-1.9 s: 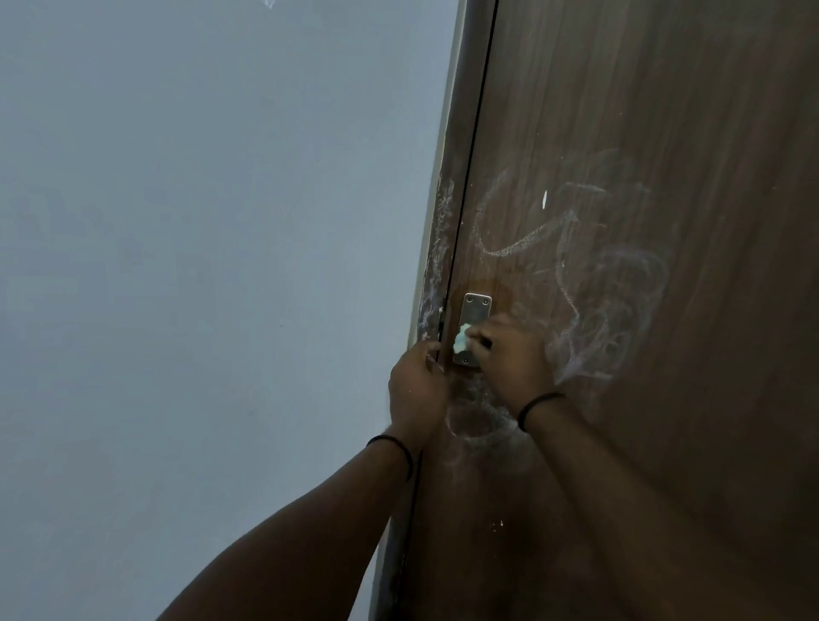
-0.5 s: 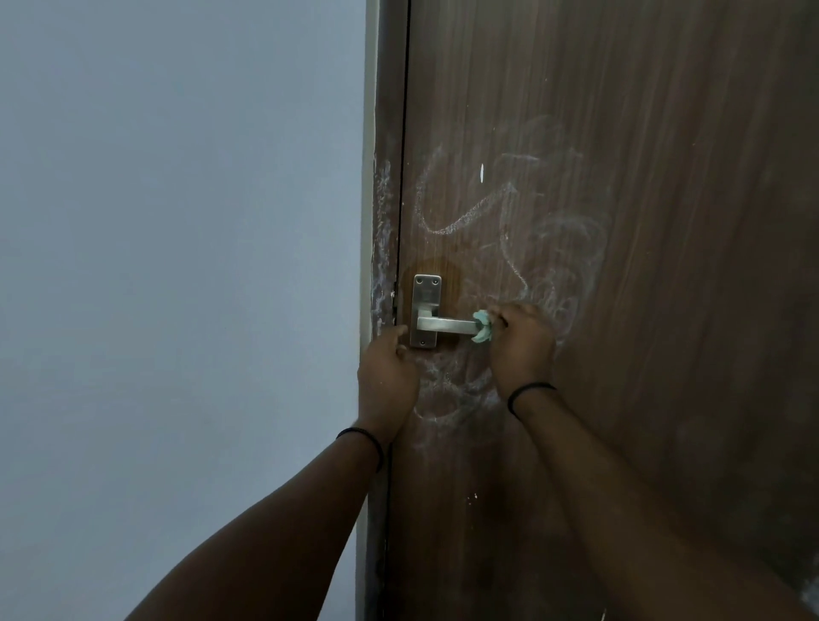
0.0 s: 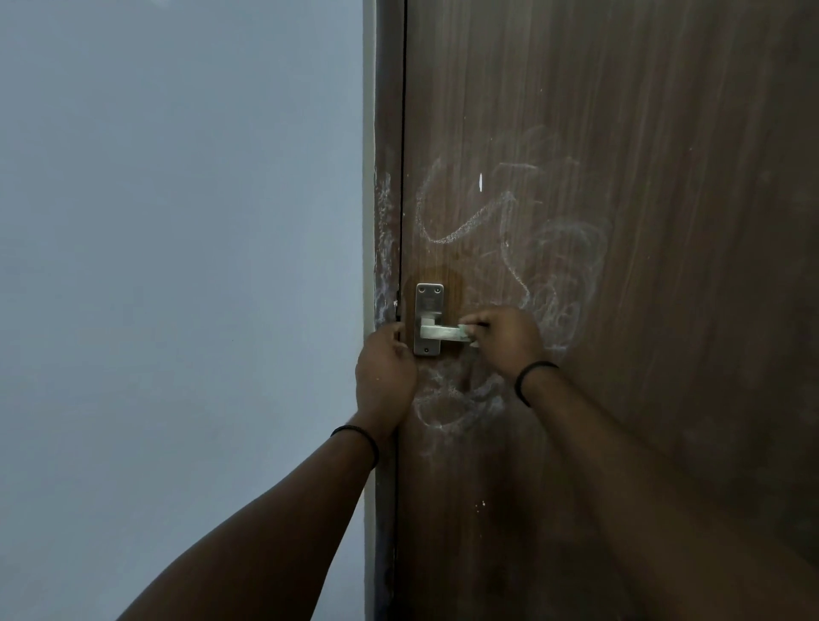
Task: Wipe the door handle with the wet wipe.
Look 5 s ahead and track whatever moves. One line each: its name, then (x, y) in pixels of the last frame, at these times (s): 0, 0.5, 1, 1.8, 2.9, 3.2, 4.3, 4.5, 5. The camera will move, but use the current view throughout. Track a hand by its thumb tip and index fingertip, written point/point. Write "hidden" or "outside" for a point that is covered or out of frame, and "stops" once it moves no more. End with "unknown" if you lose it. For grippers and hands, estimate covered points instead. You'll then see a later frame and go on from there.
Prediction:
small green wet wipe: (467, 333) (430, 329) (422, 323) (417, 319) (416, 324) (423, 333) (432, 334) (448, 318) (434, 314)
left hand: (396, 339)/(408, 328) (412, 339)/(421, 313) (412, 343)/(426, 328) (418, 313)/(416, 331) (414, 327)/(417, 322) (421, 333)/(424, 326) (424, 332)/(428, 338) (426, 334)/(423, 335) (425, 327)/(425, 330)
right hand: (469, 327)/(462, 323) (439, 332)/(430, 335) (422, 321)/(416, 321) (450, 256)/(451, 268) (451, 297)/(466, 306) (450, 307)/(460, 314) (443, 340)/(436, 329) (457, 323)/(453, 326) (438, 312)/(433, 327)

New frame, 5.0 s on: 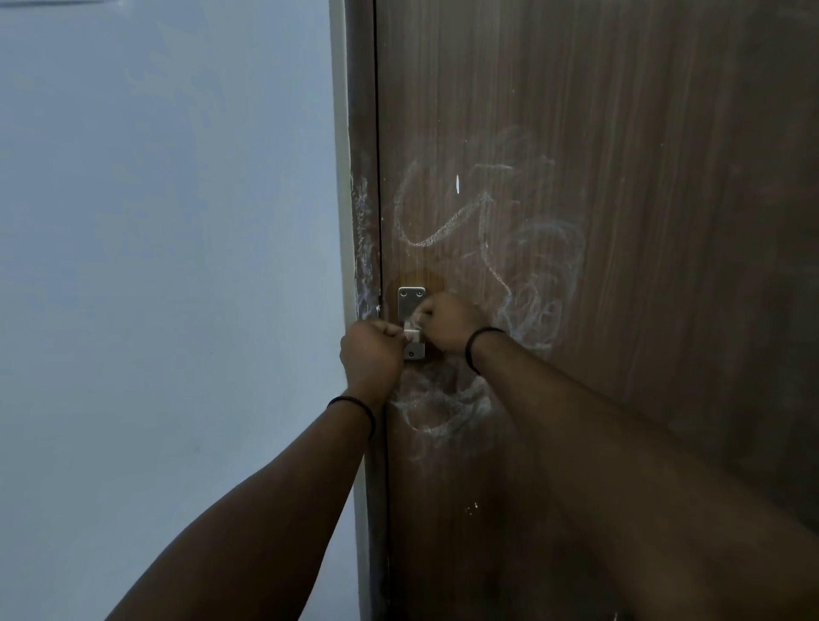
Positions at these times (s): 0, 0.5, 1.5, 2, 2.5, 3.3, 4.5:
small green wet wipe: (416, 318) (462, 330) (453, 352) (475, 344) (430, 321) (388, 303) (395, 336)
left hand: (408, 331)/(408, 334) (406, 329)/(405, 333) (406, 329)/(409, 337) (405, 331)/(406, 338) (400, 338)/(405, 339) (385, 336)/(402, 324) (389, 347)/(399, 350)
right hand: (420, 316)/(416, 331) (466, 327)/(455, 338) (449, 353)/(443, 344) (466, 353)/(466, 339) (446, 316)/(438, 311) (408, 297)/(400, 301) (426, 344)/(420, 346)

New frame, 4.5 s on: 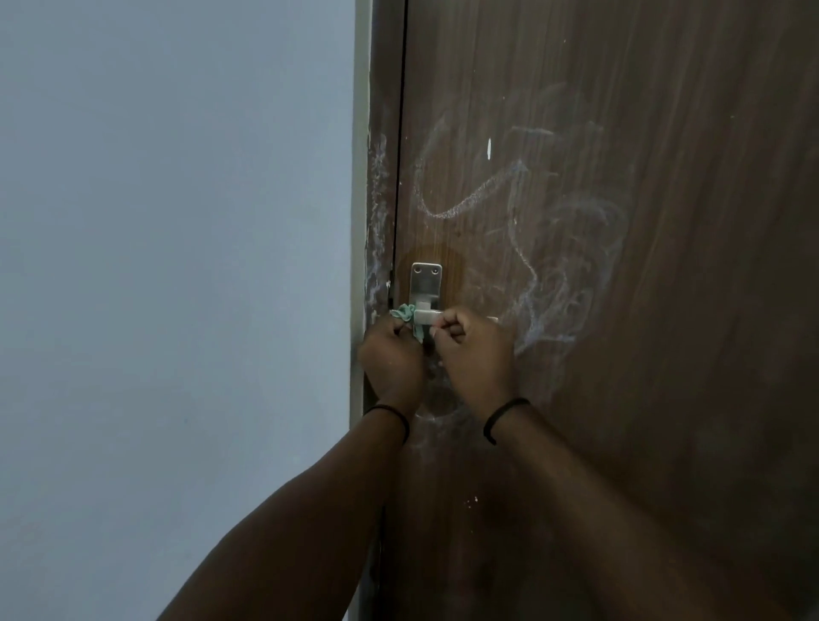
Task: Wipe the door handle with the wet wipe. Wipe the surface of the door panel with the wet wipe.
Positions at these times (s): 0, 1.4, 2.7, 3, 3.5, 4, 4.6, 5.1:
small green wet wipe: (404, 316) (403, 323) (428, 244) (435, 232) (434, 225) (406, 213) (403, 215) (405, 205)
left hand: (397, 327)/(408, 332) (384, 322)/(387, 306) (418, 297)/(411, 277) (416, 298)/(412, 273) (424, 300)/(419, 265) (429, 304)/(420, 259) (426, 303)/(423, 261) (432, 291)/(429, 248)
right hand: (438, 328)/(432, 329) (394, 340)/(395, 332) (442, 250)/(438, 254) (451, 234)/(439, 224) (443, 238)/(439, 228) (416, 245)/(419, 198) (414, 248)/(417, 205) (417, 240)/(418, 193)

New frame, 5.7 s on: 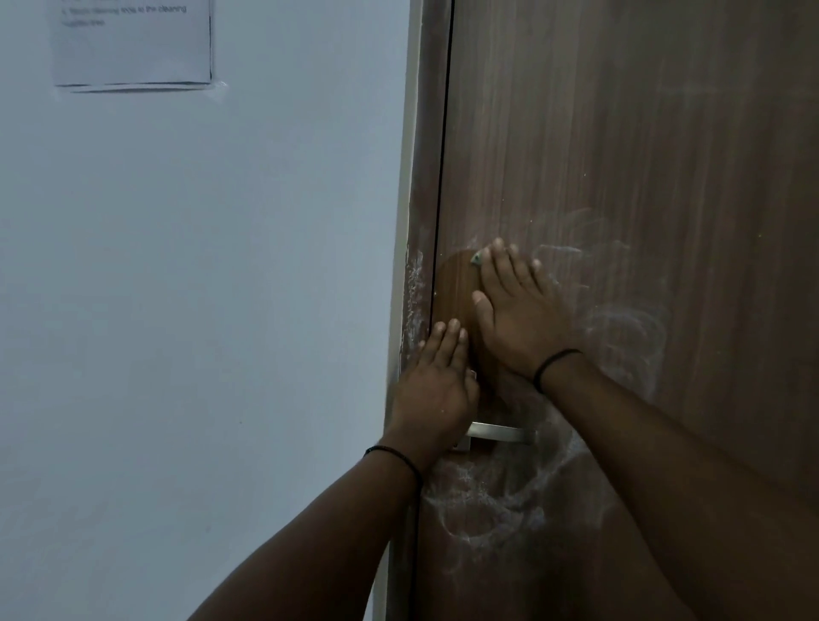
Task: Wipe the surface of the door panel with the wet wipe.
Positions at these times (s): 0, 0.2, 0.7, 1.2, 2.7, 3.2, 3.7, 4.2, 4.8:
small green wet wipe: (477, 259) (442, 258) (460, 261) (482, 263) (531, 227) (522, 214) (536, 264) (561, 275) (584, 282)
left hand: (469, 367)/(460, 326) (469, 369)/(466, 328) (475, 347)/(465, 307) (473, 343)/(462, 305) (505, 297)/(496, 250) stops
right hand: (482, 292)/(493, 249) (446, 291)/(454, 248) (468, 292)/(473, 250) (487, 297)/(497, 253) (539, 261)/(549, 217) (533, 242)/(535, 202) (538, 302)/(554, 257) (558, 316)/(576, 270) (588, 321)/(603, 277)

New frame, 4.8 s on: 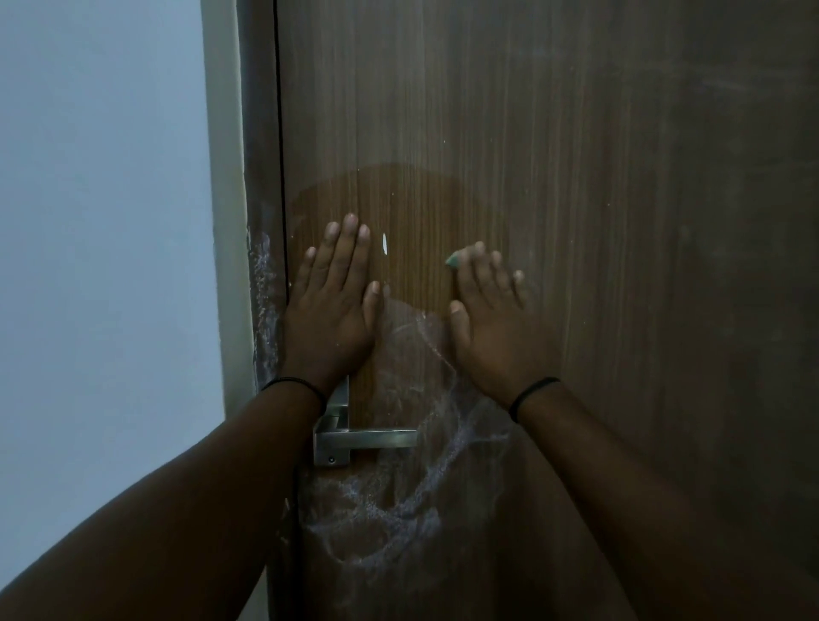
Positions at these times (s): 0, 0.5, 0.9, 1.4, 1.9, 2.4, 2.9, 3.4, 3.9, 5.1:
small green wet wipe: (454, 260) (443, 307) (385, 343) (419, 337) (442, 352) (452, 300) (525, 314) (518, 236) (472, 306) (492, 349)
left hand: (370, 282)/(356, 229) (358, 276)/(345, 226) (348, 274)/(337, 227) (352, 278)/(344, 230) (389, 289)/(386, 237) (414, 285)/(406, 230) (415, 285)/(405, 230) (415, 285)/(405, 228) (414, 285)/(405, 230) (410, 289)/(402, 237)
right hand: (461, 302)/(473, 253) (448, 351)/(462, 301) (409, 383)/(398, 332) (436, 379)/(433, 328) (463, 393)/(454, 344) (456, 348)/(468, 295) (520, 358)/(537, 312) (505, 277)/(535, 235) (467, 351)/(488, 303) (487, 394)/(508, 347)

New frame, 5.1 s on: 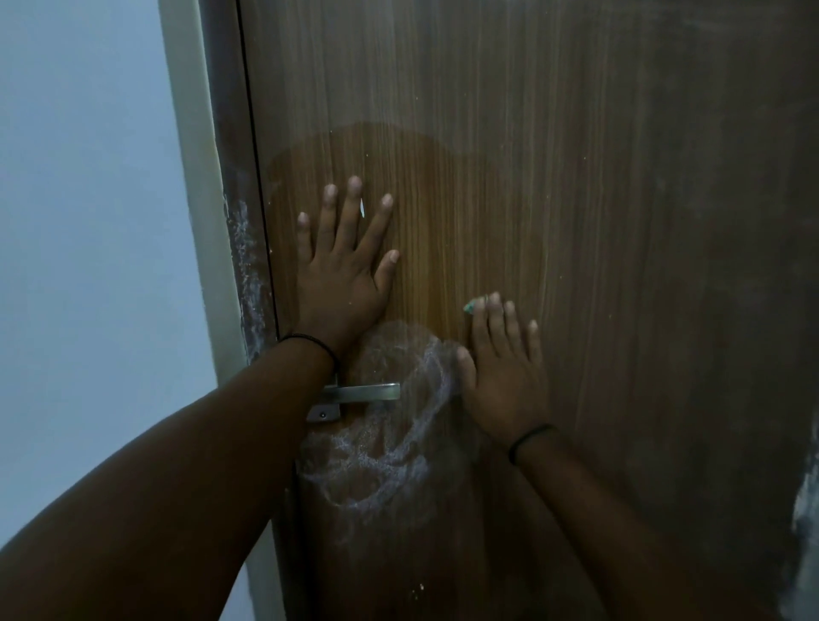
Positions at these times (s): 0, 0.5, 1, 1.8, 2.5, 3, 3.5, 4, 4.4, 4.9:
small green wet wipe: (471, 307) (456, 298) (368, 314) (448, 341) (451, 383) (497, 345) (461, 381) (472, 373) (491, 382) (459, 362)
left hand: (389, 252)/(378, 199) (342, 330)/(330, 294) (339, 403)/(334, 385) (349, 397)/(342, 389) (378, 406)/(368, 376) (379, 405)/(367, 374) (369, 417)/(366, 372) (369, 421)/(363, 369) (373, 439)/(362, 381) (367, 439)/(362, 382)
right hand: (467, 350)/(487, 305) (444, 338)/(470, 294) (389, 349)/(379, 303) (467, 380)/(461, 332) (457, 427)/(465, 377) (489, 385)/(511, 343) (459, 422)/(477, 376) (454, 415)/(484, 372) (472, 424)/(505, 383) (442, 408)/(470, 362)

